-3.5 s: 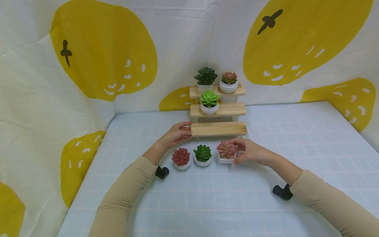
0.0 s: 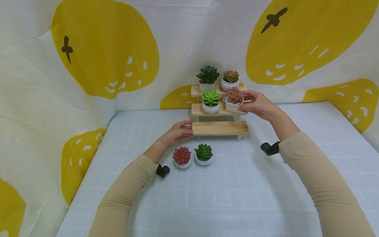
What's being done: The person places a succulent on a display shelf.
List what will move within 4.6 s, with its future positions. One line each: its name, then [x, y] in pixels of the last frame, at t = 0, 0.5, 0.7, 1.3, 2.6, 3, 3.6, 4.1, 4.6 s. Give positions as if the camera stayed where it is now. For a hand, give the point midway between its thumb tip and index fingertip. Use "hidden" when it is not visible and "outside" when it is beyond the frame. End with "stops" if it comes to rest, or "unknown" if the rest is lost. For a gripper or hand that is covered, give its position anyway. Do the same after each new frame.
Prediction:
right hand: [239, 100] [243, 100] [246, 101] [247, 111] [226, 133] [217, 141] [211, 150] [206, 153] [204, 155]

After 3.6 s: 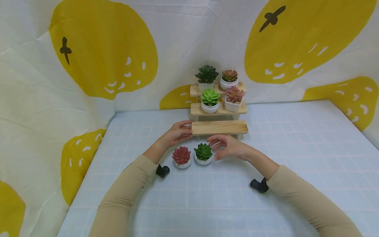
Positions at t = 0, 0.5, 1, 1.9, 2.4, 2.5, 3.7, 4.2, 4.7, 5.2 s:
dark green succulent in round white pot: [203, 154] [203, 154] [203, 154] [204, 150] [206, 143] [207, 141] [211, 126] stops
right hand: [210, 149] [205, 153] [204, 154] [205, 150] [206, 143] [206, 142] [210, 125] stops

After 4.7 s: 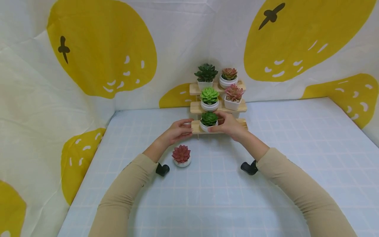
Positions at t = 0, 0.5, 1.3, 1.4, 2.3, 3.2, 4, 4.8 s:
red succulent in round white pot: [182, 156] [182, 156] [182, 156] [182, 156] [182, 156] [181, 156] [181, 155] [191, 153]
right hand: [209, 121] [211, 122] [220, 129] [220, 131] [197, 151] [182, 158] [181, 158] [189, 155]

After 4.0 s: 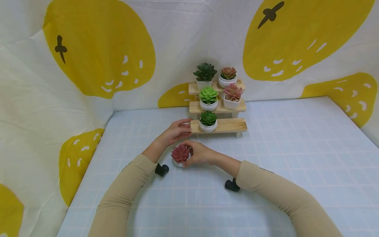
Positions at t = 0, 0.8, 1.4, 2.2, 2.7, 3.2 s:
red succulent in round white pot: [181, 155] [190, 153] [204, 149] [226, 138] [233, 128] [232, 122]
right hand: [180, 158] [189, 155] [203, 151] [225, 139] [233, 127] [232, 121]

